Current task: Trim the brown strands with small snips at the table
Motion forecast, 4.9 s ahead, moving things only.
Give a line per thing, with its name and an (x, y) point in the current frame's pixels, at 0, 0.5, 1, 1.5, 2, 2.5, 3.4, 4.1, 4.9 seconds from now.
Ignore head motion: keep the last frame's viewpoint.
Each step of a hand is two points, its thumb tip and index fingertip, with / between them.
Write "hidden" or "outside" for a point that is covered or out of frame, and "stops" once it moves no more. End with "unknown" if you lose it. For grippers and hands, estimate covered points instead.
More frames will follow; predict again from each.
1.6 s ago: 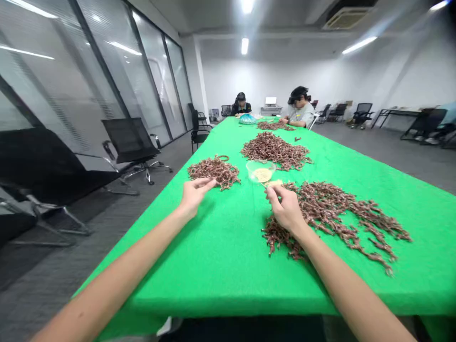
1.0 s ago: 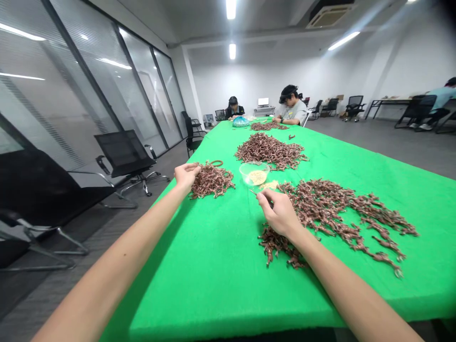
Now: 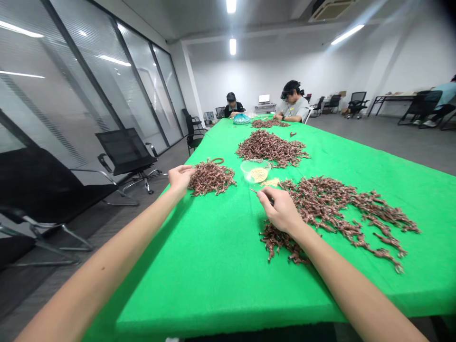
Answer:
small black-handled snips: (261, 194) (247, 206) (242, 213) (239, 216) (238, 216) (236, 212) (233, 200) (227, 197) (228, 196)
left hand: (197, 171)/(193, 168) (241, 215)/(240, 214) (244, 219)/(240, 219) (243, 220)/(237, 222) (238, 216)/(233, 218) (238, 211)/(234, 209) (229, 201)/(231, 210) stops
right hand: (258, 194)/(261, 203) (247, 207)/(246, 212) (244, 215)/(243, 218) (242, 220)/(239, 216) (237, 225)/(238, 202) (243, 213)/(244, 216) (313, 168)/(261, 174) (311, 177)/(256, 175) (262, 199)/(257, 193)

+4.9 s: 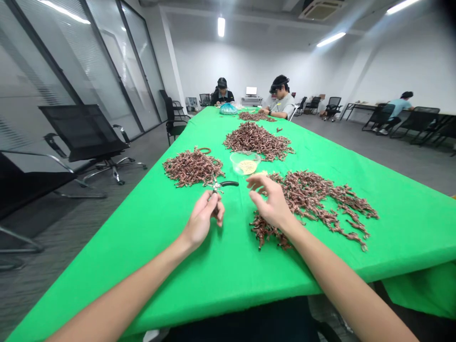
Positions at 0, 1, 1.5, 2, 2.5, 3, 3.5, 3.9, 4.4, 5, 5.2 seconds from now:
small black-handled snips: (219, 187) (229, 195) (227, 198) (225, 202) (224, 202) (225, 198) (228, 196) (226, 199) (224, 201) (232, 203) (236, 207)
left hand: (219, 193)/(219, 202) (232, 206)/(228, 203) (233, 208)/(231, 203) (233, 206)/(229, 206) (235, 208)/(231, 207) (236, 209)/(232, 208) (234, 207)/(230, 201) (233, 212)/(231, 191) (234, 214)/(233, 197) (243, 211)/(241, 199) (249, 213)/(247, 206)
right hand: (255, 191)/(250, 185) (228, 215)/(229, 187) (231, 213)/(229, 193) (230, 214)/(227, 196) (229, 220)/(230, 193) (231, 217)/(232, 186) (230, 213)/(231, 188) (232, 215)/(233, 181) (227, 219)/(242, 171) (238, 197)/(228, 195) (239, 196)/(229, 204)

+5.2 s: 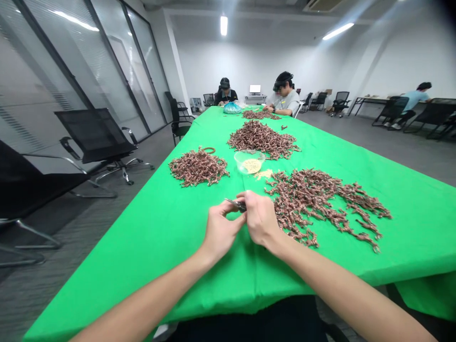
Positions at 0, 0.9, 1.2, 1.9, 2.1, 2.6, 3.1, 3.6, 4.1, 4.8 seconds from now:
small black-handled snips: (240, 206) (285, 178) (283, 179) (272, 184) (265, 192) (275, 181) (268, 186) (263, 193) (260, 198) (259, 204)
knotted brown strand: hidden hidden (262, 210) (250, 212) (240, 208) (249, 214) (249, 214) (243, 209) (234, 209) (236, 202)
left hand: (253, 212)/(251, 205) (244, 218)/(243, 211) (262, 217)/(263, 209) (251, 213)/(248, 215) (242, 206)/(243, 209) (239, 205)/(237, 200) (254, 222)/(252, 218) (247, 208)/(248, 208) (243, 207)/(244, 206) (247, 209)/(252, 199)
right hand: (243, 195)/(233, 203) (297, 158)/(278, 186) (292, 161)/(275, 187) (273, 175)/(272, 199) (264, 182)/(271, 202) (276, 175)/(274, 196) (270, 179)/(266, 196) (266, 184)/(263, 203) (263, 187)/(263, 204) (261, 194)/(271, 207)

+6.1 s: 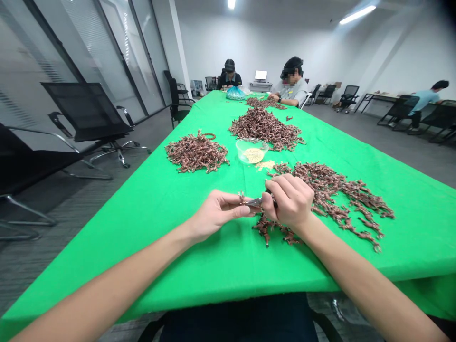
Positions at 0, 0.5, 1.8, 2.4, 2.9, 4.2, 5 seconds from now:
small black-handled snips: (256, 203) (258, 204) (255, 197) (255, 200) (254, 200) (261, 195) (257, 199)
left hand: (254, 212)/(260, 204) (255, 212)/(260, 207) (251, 207)/(257, 198) (252, 207)/(257, 200) (253, 208)/(258, 199) (252, 204)/(257, 196) (255, 209)/(251, 199)
right hand: (262, 194)/(266, 195) (261, 195)/(268, 194) (257, 187)/(266, 203) (259, 190)/(264, 195) (259, 189)/(265, 198) (265, 185)/(268, 191) (260, 193)/(267, 195)

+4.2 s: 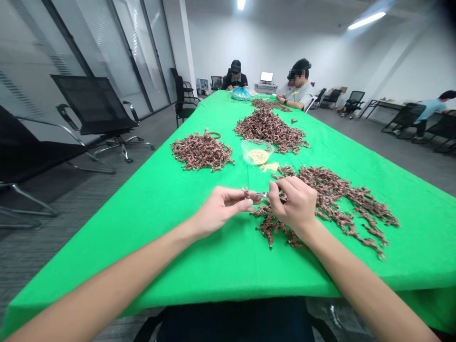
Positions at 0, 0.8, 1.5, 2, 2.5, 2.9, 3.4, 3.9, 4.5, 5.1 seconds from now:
small black-handled snips: (265, 196) (262, 200) (264, 199) (263, 198) (264, 194) (262, 200) (283, 176) (306, 168) (320, 167) hidden
knotted brown strand: (247, 194) (250, 198) (250, 199) (251, 201) (244, 198) (246, 203) (242, 199) (235, 191) (216, 178) (206, 173)
left hand: (257, 204)/(262, 197) (260, 210)/(255, 199) (253, 195)/(258, 203) (258, 206)/(252, 198) (256, 205)/(249, 197) (255, 205)/(250, 198) (252, 202)/(244, 198) (244, 195)/(238, 193) (223, 181)/(223, 180) (212, 178)/(213, 173)
right hand: (271, 186)/(273, 193) (264, 193)/(272, 196) (268, 191)/(275, 196) (268, 189)/(271, 195) (271, 186)/(271, 197) (271, 189)/(267, 195) (288, 172)/(283, 186) (312, 160)/(302, 173) (328, 160)/(315, 173) (331, 166)/(318, 176)

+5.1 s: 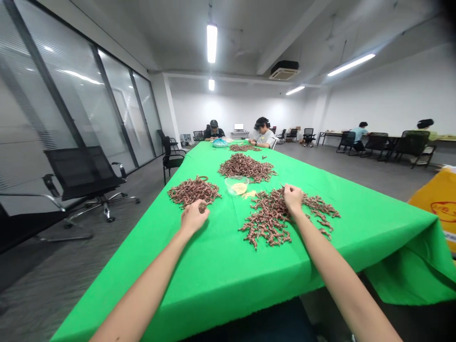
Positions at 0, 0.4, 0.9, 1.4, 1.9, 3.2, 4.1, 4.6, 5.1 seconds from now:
left hand: (207, 210)/(207, 207) (203, 210)/(204, 206) (199, 211)/(203, 209) (195, 209)/(201, 205) (198, 208)/(202, 202) (205, 211)/(204, 210) stops

